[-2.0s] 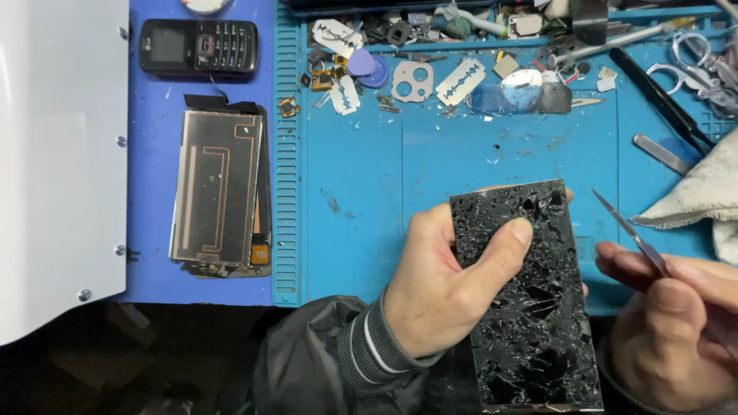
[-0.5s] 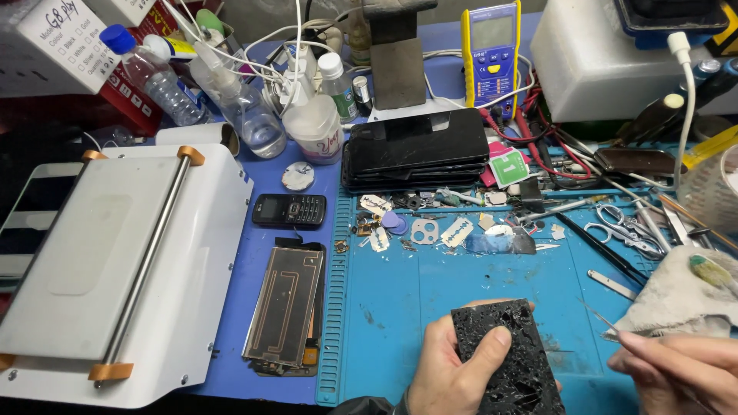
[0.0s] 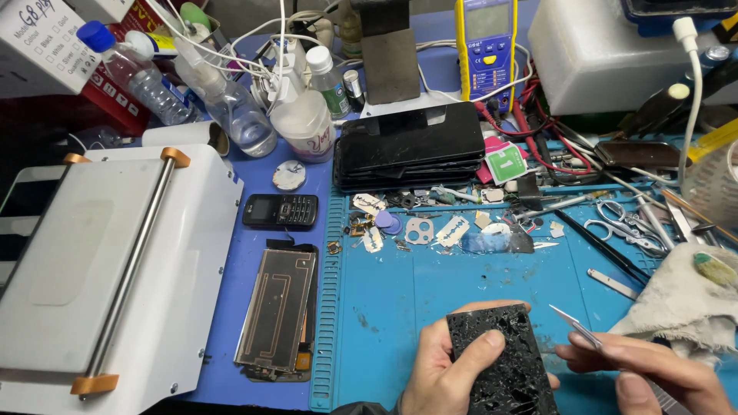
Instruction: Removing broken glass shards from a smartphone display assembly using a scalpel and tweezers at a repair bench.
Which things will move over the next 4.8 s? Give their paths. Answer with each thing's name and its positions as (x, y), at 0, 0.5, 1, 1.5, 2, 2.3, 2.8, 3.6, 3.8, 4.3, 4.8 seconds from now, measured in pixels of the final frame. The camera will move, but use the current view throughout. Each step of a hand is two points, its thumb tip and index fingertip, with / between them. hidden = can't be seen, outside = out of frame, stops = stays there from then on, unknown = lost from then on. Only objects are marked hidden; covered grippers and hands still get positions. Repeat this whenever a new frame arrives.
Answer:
shattered black phone display: (503, 369) (505, 381) (499, 382) (497, 381) (496, 380) (499, 383) (501, 384) (503, 384) (500, 379) (495, 377) (501, 384)
metal scalpel: (597, 344) (613, 357) (617, 382) (580, 376) (571, 370) (608, 369) (573, 372) (613, 357) outside (664, 406) (700, 396)
left hand: (495, 343)/(522, 310) (499, 335)/(516, 309) (494, 335)/(512, 306) (488, 331)/(506, 305) (485, 330)/(505, 303) (490, 333)/(510, 303) (491, 334)/(510, 307) (491, 330)/(510, 301) (489, 325)/(509, 299) (491, 350)/(512, 321) (497, 356)/(517, 324)
right hand: (623, 377)/(598, 347) (617, 374)/(617, 350) (639, 399)/(589, 368) (596, 405)/(600, 380) (577, 397)/(581, 367) (627, 395)/(625, 365) (588, 401)/(588, 373) (627, 387)/(626, 353) (571, 400)/(566, 367) (561, 406)/(553, 400) (642, 373)/(603, 319)

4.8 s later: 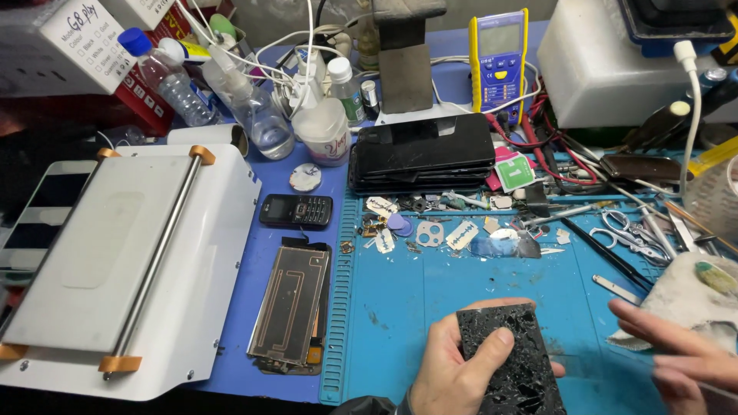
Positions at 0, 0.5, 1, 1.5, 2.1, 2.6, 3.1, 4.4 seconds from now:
shattered black phone display: (510, 367) (532, 396) (525, 400) (524, 394) (532, 402) (533, 402) (532, 406) (523, 403)
metal scalpel: (709, 386) (645, 308) (684, 381) (642, 351) (651, 353) (635, 348) (624, 345) (622, 342)
left hand: (507, 339)/(527, 309) (530, 337)/(547, 295) (524, 352)/(551, 332) (523, 347)/(547, 322) (538, 358)/(553, 340) (540, 356)/(555, 336) (535, 358)/(554, 335) (525, 347)/(548, 318)
right hand: (651, 363)/(613, 309) (667, 308)/(675, 286) (708, 381)/(669, 371) (665, 325)/(636, 343) (662, 321)/(628, 350) (642, 319)/(643, 320) (641, 318)/(644, 302) (651, 326)/(615, 332)

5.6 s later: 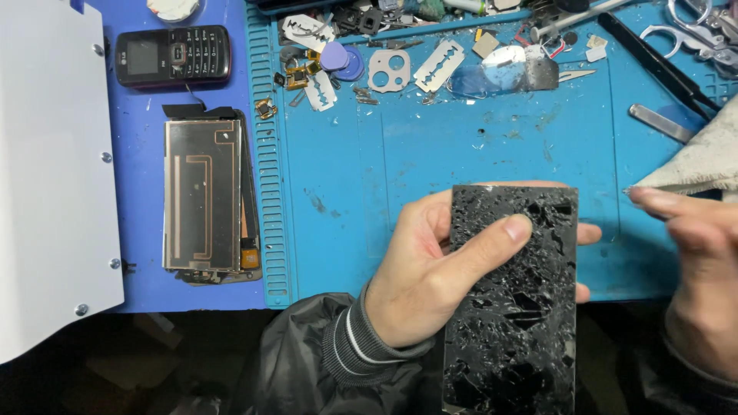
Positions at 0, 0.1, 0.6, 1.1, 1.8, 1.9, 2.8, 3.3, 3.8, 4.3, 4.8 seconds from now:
shattered black phone display: (512, 300) (504, 288) (510, 294) (509, 293) (506, 287) (507, 285) (508, 284) (509, 285) (512, 298) (518, 295) (522, 296)
metal scalpel: (703, 196) (694, 221) (650, 340) (643, 291) (636, 231) (632, 238) (647, 240) (646, 238) (673, 210) (638, 207) (645, 217)
left hand: (520, 238)/(558, 202) (503, 219)/(533, 189) (517, 227)/(547, 184) (512, 228)/(544, 178) (508, 227)/(522, 201) (505, 222)/(518, 202) (506, 221)/(528, 190) (514, 228)/(537, 180) (531, 246)/(545, 227) (538, 245)/(543, 234) (543, 249)/(549, 243)
right hand: (702, 215)/(667, 212) (612, 253)/(622, 226) (578, 291)/(587, 269) (667, 313)/(666, 285) (672, 255)/(671, 217) (647, 256)/(661, 231) (687, 247)/(621, 222) (687, 244)/(613, 223) (674, 203)/(627, 200) (680, 186)/(641, 193) (690, 194)/(623, 199)

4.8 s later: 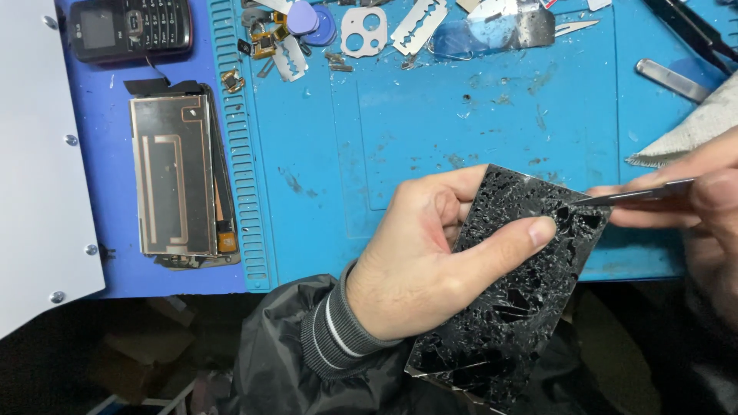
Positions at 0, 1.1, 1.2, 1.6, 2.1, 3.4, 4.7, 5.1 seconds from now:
metal scalpel: (669, 189) (668, 193) (667, 194) (656, 193) (651, 190) (674, 186) (644, 189) (644, 187)
left hand: (537, 237)/(545, 228) (533, 230)/(550, 218) (536, 230)/(551, 220) (533, 229)/(546, 222) (527, 224)/(548, 216) (527, 205)/(548, 205) (529, 206)/(558, 205) (538, 213)/(565, 206)
right hand: (725, 162)/(645, 169) (708, 159)/(648, 178) (699, 158)/(643, 176) (693, 167)/(657, 174) (689, 168)/(671, 157) (719, 165)/(674, 172) (685, 160)/(681, 126) (673, 160)/(672, 117)

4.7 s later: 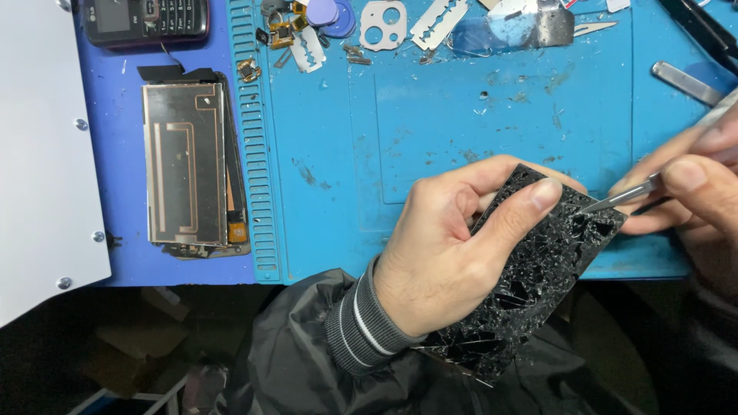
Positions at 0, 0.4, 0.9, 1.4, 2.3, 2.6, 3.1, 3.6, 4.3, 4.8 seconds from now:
shattered black phone display: (522, 272) (526, 274) (521, 281) (526, 291) (520, 301) (515, 304) (524, 294) (466, 249) (467, 227) (490, 253)
metal scalpel: (654, 184) (655, 183) (650, 178) (655, 156) (654, 167) (635, 173) (686, 149) (732, 251) (661, 200) (696, 184)
left hand: (550, 195)/(577, 195) (558, 202)/(584, 196) (563, 212)/(591, 212) (573, 226)/(591, 218) (570, 240)/(587, 229) (569, 250)/(584, 242) (553, 208)/(569, 188) (421, 145)/(412, 88) (426, 156)/(459, 110) (481, 187)/(495, 136)
right hand: (696, 157)/(693, 122) (685, 156)/(686, 112) (657, 167)/(666, 134) (634, 180)/(649, 149) (642, 189)/(649, 161) (629, 199)/(628, 179) (712, 123)/(708, 101) (646, 204)/(666, 193) (619, 192)/(604, 175) (697, 183)/outside

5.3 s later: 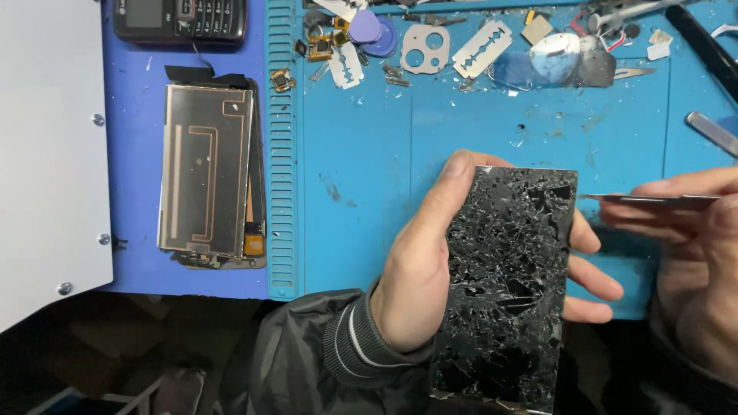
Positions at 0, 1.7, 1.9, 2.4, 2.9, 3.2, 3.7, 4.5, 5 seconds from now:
shattered black phone display: (507, 288) (512, 273) (510, 263) (516, 272) (516, 269) (524, 272) (526, 277) (534, 280) (533, 281)
metal scalpel: (680, 202) (697, 208) (654, 276) (591, 276) (594, 278) (585, 279) (582, 279) (588, 275) (589, 274)
left hand: (458, 155)/(562, 182) (474, 148)/(536, 148) (510, 179)/(532, 142) (513, 183)/(507, 193) (517, 189)/(513, 188) (525, 192)/(517, 183) (526, 195)/(516, 192) (538, 205)/(525, 199) (538, 206)/(527, 200)
right hand: outside/(661, 195) (679, 244)/(666, 241) (694, 313)/(659, 279) (612, 368)/(617, 336) (621, 372)/(619, 328) (603, 366)/(600, 332) (595, 352)/(586, 335) (599, 341)/(590, 328) (604, 332)/(602, 296)

